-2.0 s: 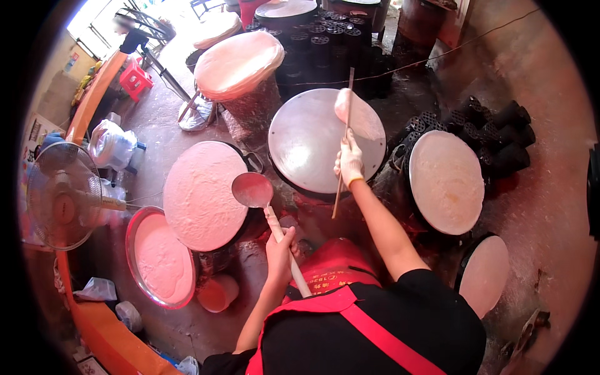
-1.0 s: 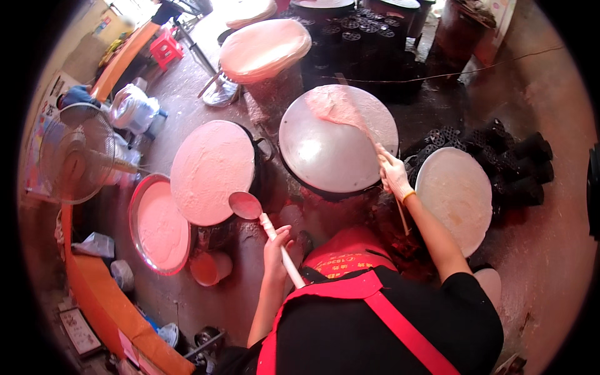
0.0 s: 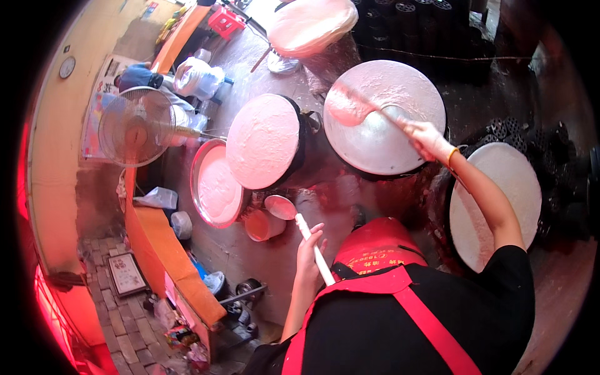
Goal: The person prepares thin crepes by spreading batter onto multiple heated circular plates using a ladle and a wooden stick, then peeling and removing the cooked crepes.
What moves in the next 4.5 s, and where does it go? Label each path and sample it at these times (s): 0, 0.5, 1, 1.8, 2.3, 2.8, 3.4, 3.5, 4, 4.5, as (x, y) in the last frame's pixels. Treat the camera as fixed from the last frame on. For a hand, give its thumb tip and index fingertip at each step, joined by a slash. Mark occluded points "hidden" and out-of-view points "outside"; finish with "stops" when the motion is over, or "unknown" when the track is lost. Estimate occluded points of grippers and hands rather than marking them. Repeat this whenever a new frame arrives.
metal ladle with pale handle: (304, 228) (297, 193) (259, 221) (271, 224) (299, 218) (315, 220) (300, 209) (301, 210) (315, 207) (358, 161)
long flat wooden stick: (401, 127) (384, 167) (320, 138) (342, 173) (382, 187) (429, 175) (388, 162) (388, 162) (419, 163) (385, 187)
left hand: (319, 233)/(321, 226) (308, 204)/(311, 199) (267, 231)/(271, 228) (280, 234)/(282, 233) (311, 231)/(313, 229) (328, 233)/(330, 229) (310, 220)/(309, 220) (310, 218)/(309, 219) (322, 217)/(319, 219) (365, 162)/(365, 162)
right hand: (409, 129)/(402, 124) (401, 193)/(398, 182) (321, 140)/(318, 137) (341, 179)/(346, 169) (387, 199)/(386, 187) (436, 188)/(433, 178) (385, 168)/(390, 155) (392, 171)/(396, 158) (415, 170)/(417, 159) (383, 204)/(390, 192)

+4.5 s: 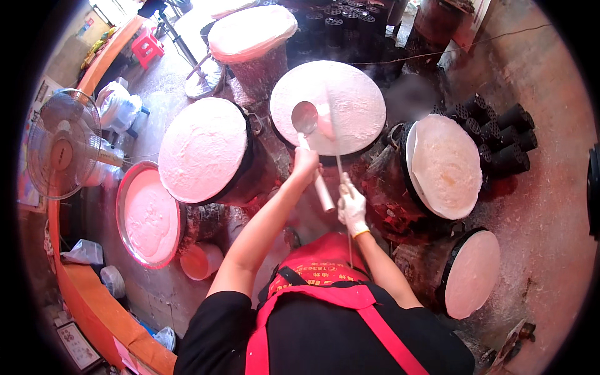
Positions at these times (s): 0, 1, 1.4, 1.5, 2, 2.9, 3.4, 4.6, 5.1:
metal ladle with pale handle: (307, 153) (252, 234) (217, 211) (210, 206) (199, 189) (269, 165) (314, 138) (164, 234) (167, 248)
long flat wooden stick: (340, 171) (346, 166) (298, 189) (294, 188) (394, 142) (402, 142) (438, 95) (290, 15) (306, 28)
thin round crepe: (446, 166) (446, 166) (446, 166) (446, 166) (446, 166) (446, 166) (457, 142) (241, 23) (244, 34)
left hand: (315, 152)/(314, 153) (257, 234)/(257, 239) (222, 215)/(226, 214) (215, 208)/(218, 207) (197, 196)/(206, 193) (267, 167)/(277, 172) (310, 139)/(322, 140) (165, 235)/(168, 230) (166, 251)/(171, 240)
right hand: (343, 186)/(345, 175) (353, 182)/(353, 165) (308, 206)/(307, 190) (305, 216)/(306, 199) (388, 144)/(400, 136) (404, 186)/(410, 184) (448, 141)/(447, 145) (281, 10)/(283, 15) (296, 30)/(303, 38)

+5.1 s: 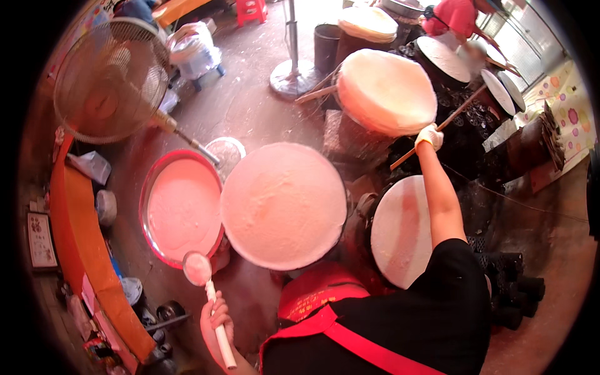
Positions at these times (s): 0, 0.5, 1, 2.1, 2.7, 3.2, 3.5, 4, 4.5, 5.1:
metal ladle with pale handle: (212, 297) (197, 290) (197, 288) (199, 289) (177, 232) (152, 209) (81, 215) (66, 227) (289, 346) (478, 343)
long flat wooden stick: (442, 125) (239, 229) hidden (440, 133) (187, 212) (189, 225) (148, 212) (120, 209) (359, 313) (479, 363)
thin round crepe: (283, 206) (286, 203) (290, 165) (394, 89) stops
left hand: (209, 299)/(218, 291) (198, 290)/(204, 287) (201, 287)/(202, 288) (193, 288)/(203, 279) (175, 237)/(176, 232) (152, 207)/(155, 208) (77, 207)/(81, 209) (66, 208)/(73, 217) (285, 346)/(290, 350) (473, 348)/(481, 339)
right hand: (434, 120)/(432, 130) (252, 240)/(255, 219) (306, 132)/(315, 127) (436, 131)/(432, 130) (209, 233)/(196, 217) (214, 250)/(200, 229) (196, 243)/(174, 221) (180, 231)/(150, 215) (351, 357)/(363, 348) outside/(469, 372)

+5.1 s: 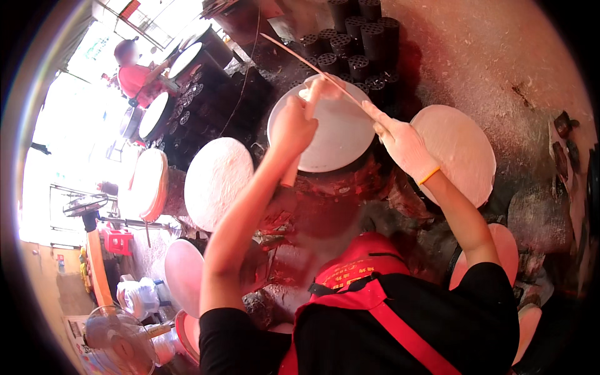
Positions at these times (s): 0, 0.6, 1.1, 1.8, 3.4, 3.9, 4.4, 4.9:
metal ladle with pale handle: (307, 112) (310, 83) (258, 159) (263, 228) (285, 252) (277, 221) (250, 248) (249, 274)
long flat wooden stick: (352, 97) (382, 148) (359, 149) (356, 142) (340, 112) (371, 137) (328, 167) (301, 180)
left hand: (314, 119)/(304, 108) (319, 86)/(319, 91) (277, 171)/(275, 179) (281, 237)/(282, 239) (301, 247)/(301, 250) (293, 221)/(295, 225) (267, 258)/(268, 251) (263, 283)/(261, 271)
right hand: (383, 129)/(374, 108) (383, 163)/(386, 146) (356, 154)/(363, 143) (357, 149)/(358, 138) (366, 119)/(356, 118) (378, 149)/(371, 142) (328, 185)/(321, 181) (300, 180)/(303, 172)

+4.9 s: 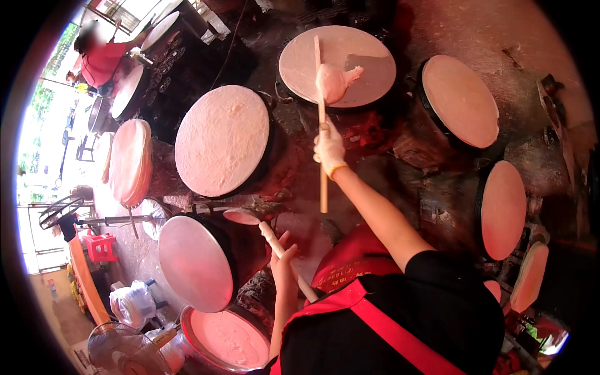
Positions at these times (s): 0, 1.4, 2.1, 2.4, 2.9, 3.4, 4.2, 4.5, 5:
metal ladle with pale handle: (273, 241) (344, 165) (335, 113) (353, 104) (343, 136) (257, 270) (166, 261) (165, 280) (224, 329)
long flat wooden stick: (322, 122) (395, 95) (412, 100) (386, 113) (386, 108) (329, 156) (222, 245) (230, 252) (223, 243)
left hand: (294, 248)/(286, 234) (355, 169)/(355, 170) (347, 116)/(346, 120) (358, 97)/(357, 98) (349, 134)/(347, 139) (258, 269)/(263, 267) (172, 269)/(169, 266) (167, 289)/(166, 287) (228, 325)/(234, 326)
right hand: (323, 121)/(322, 115) (396, 97)/(386, 88) (413, 103)/(407, 96) (397, 115)/(388, 105) (413, 125)/(407, 114) (359, 165)/(347, 160) (231, 253)/(225, 239) (232, 262)/(229, 249) (220, 244)/(214, 235)

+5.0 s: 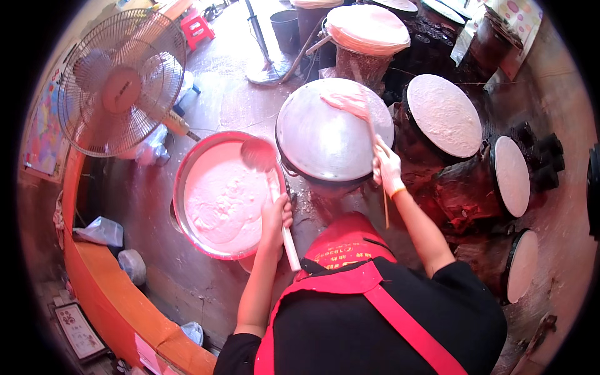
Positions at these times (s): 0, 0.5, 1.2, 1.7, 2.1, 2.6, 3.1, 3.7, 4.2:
metal ladle with pale handle: (275, 189) (289, 224) (337, 251) (347, 268) (335, 263) (293, 255) (275, 306) (299, 279) (326, 262)
long flat wooden stick: (377, 150) (361, 143) (364, 139) (358, 132) (371, 148) (399, 178) (302, 182) (335, 192) (368, 187)
left hand: (286, 192)/(288, 199) (301, 218)/(302, 224) (341, 236)/(343, 236) (354, 256)/(354, 257) (346, 251)/(339, 246) (306, 253)/(307, 249) (289, 303)/(286, 293) (313, 279)/(310, 268) (340, 255)/(336, 247)
right hand: (379, 148)/(378, 138) (363, 142)/(357, 134) (391, 138)/(380, 138) (381, 124)/(368, 126) (397, 142)/(384, 143) (418, 197)/(404, 194) (305, 182)/(303, 175) (343, 195)/(339, 188) (386, 189)/(375, 184)

